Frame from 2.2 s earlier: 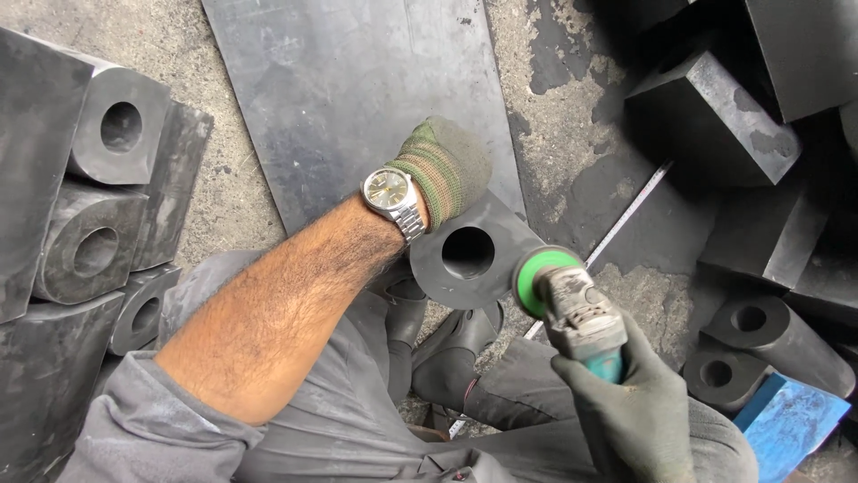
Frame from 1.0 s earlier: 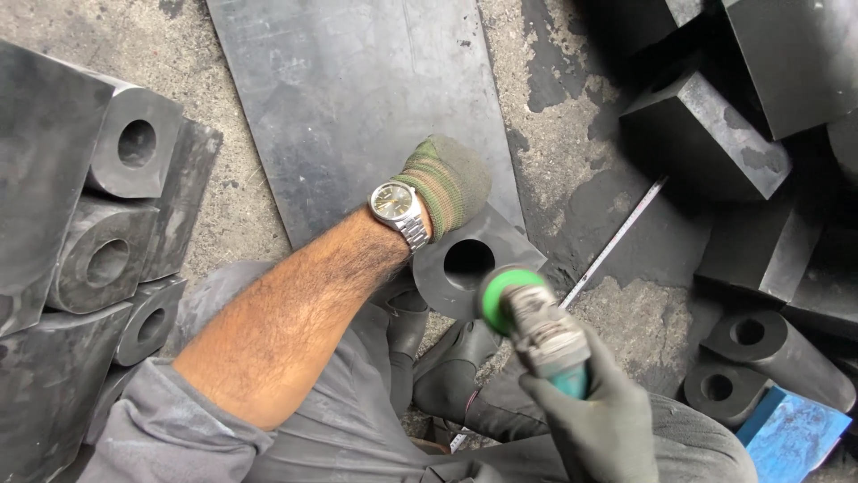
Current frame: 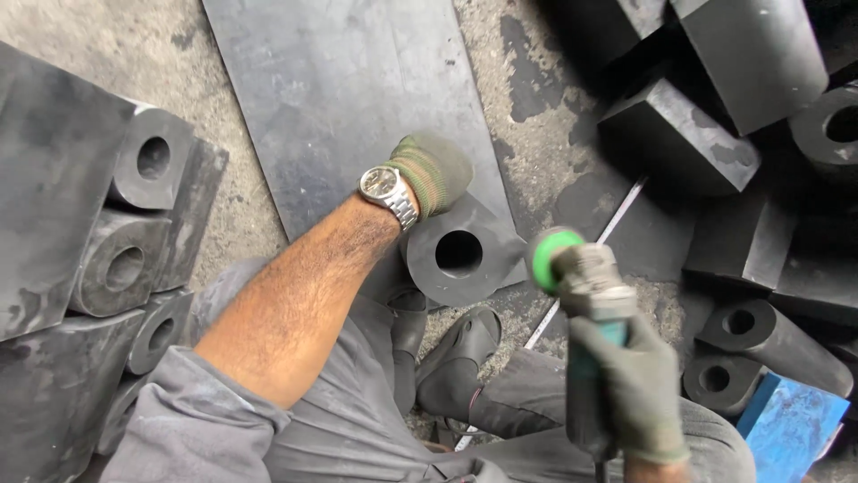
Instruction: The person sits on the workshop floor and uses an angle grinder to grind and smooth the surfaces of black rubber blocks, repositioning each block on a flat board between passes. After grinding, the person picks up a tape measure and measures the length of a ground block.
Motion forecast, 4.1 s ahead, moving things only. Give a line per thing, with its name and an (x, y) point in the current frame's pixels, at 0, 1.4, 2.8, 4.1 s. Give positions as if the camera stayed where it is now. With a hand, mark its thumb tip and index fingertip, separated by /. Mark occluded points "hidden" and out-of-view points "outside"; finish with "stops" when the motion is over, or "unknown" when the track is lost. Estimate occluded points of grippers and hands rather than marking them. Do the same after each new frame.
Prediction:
teal angle grinder: (595, 322) outside (610, 462) (609, 422)
black D-shaped rubber block with hole: (463, 255) (711, 474) (492, 309) (490, 254)
left hand: (444, 186)/(440, 185) outside (446, 264)/(429, 252) (416, 255)/(386, 246)
right hand: (569, 340)/(582, 313) outside (583, 452)/(582, 457) (583, 377)/(564, 370)

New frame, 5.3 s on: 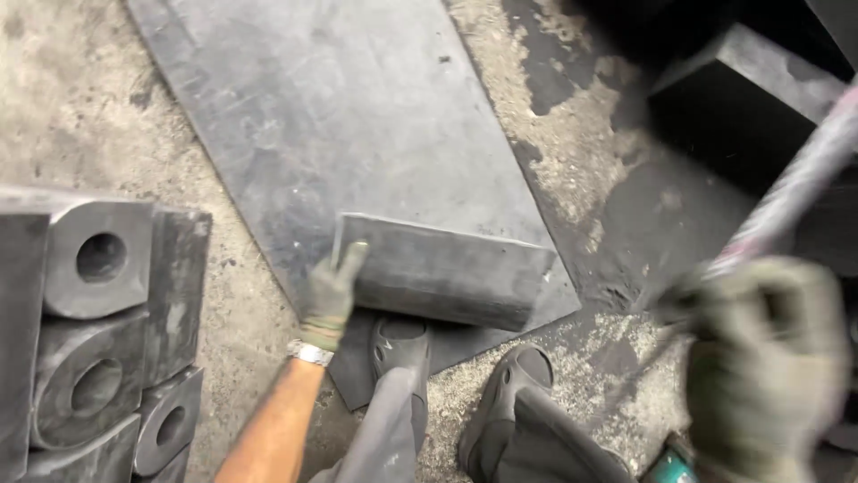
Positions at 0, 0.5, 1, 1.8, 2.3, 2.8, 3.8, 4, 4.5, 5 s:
white tape measure: (757, 235) hidden hidden (493, 253) hidden hidden (463, 254) (458, 256) (444, 255) (437, 253)
left hand: (358, 255)/(348, 270) (364, 261)/(359, 262) (347, 268)/(334, 242) (314, 252)/(336, 249) (262, 244)/(285, 239) (534, 306)/(544, 247) (310, 252)/(324, 246) (311, 252)/(324, 251) (307, 253)/(320, 252) (321, 252)/(330, 252)

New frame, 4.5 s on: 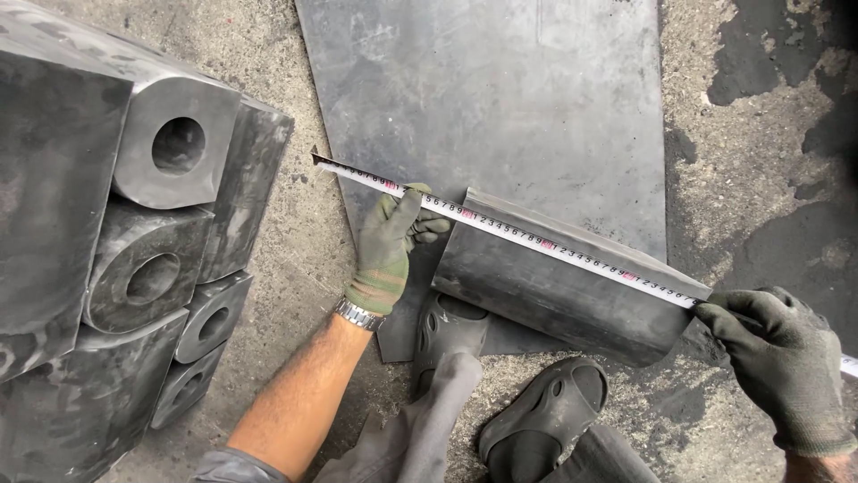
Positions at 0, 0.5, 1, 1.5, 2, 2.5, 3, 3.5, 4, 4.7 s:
black D-shaped rubber block with hole: (568, 279) (568, 279) (568, 279) (568, 279) (568, 279) (568, 279) (568, 279) (568, 279) (563, 279) (566, 218)
white tape measure: (587, 263) (577, 255) (578, 256) (577, 255) (578, 255) (580, 253) (628, 287) (651, 295) (575, 204) (691, 218)
left hand: (414, 196)/(427, 198) (430, 199)/(436, 199) (429, 199)/(434, 197) (428, 199)/(435, 198) (428, 201)/(434, 197) (428, 198)/(434, 196) (417, 199)/(419, 197) (415, 195)/(417, 192) (465, 255)/(440, 217) (475, 243)/(449, 213)
right hand: (705, 315)/(718, 307) (710, 308)/(722, 307) (716, 308)/(722, 306) (718, 308)/(725, 308) (721, 307)/(726, 310) (720, 307)/(725, 309) (704, 318)/(702, 310) (711, 320)/(713, 313) (702, 335)/(695, 347) (709, 267)/(685, 260)

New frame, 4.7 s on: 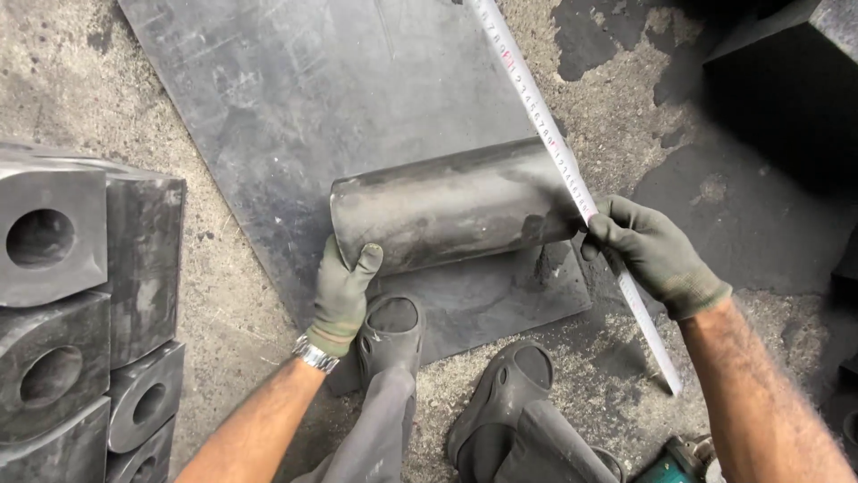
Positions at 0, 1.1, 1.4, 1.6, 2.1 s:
black D-shaped rubber block with hole: (453, 208) (467, 246) stops
white tape measure: (570, 181) (479, 185) (485, 222) (462, 278) (469, 276)
left hand: (375, 252)/(355, 228) (347, 242)/(357, 241) (317, 252)/(319, 238) (321, 267)/(324, 238) (334, 269)/(341, 261)
right hand: (593, 223)/(577, 221) (612, 297)/(594, 288) (631, 301)/(623, 296) (626, 306)/(622, 293) (639, 291)/(634, 274)

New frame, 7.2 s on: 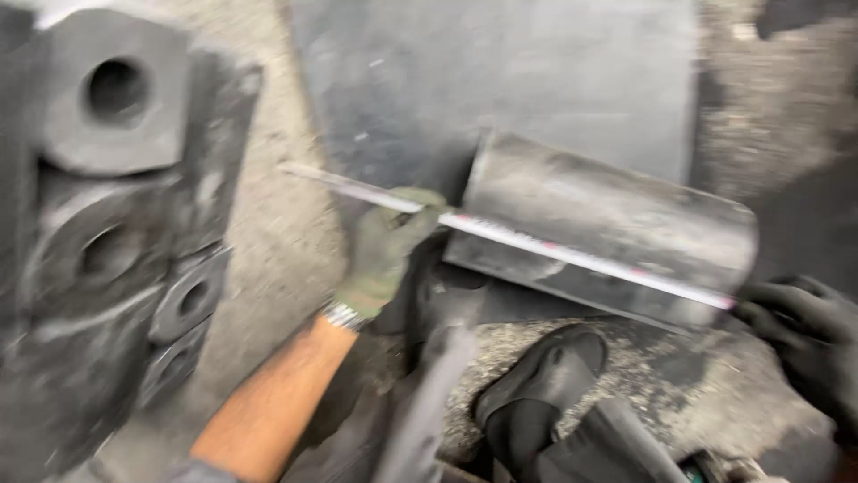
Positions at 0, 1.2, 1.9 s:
black D-shaped rubber block with hole: (599, 233) (585, 240) (600, 191)
white tape measure: (563, 252) (625, 285) (495, 171)
left hand: (437, 214)/(440, 204) (468, 270)/(453, 208) (492, 175)/(481, 162)

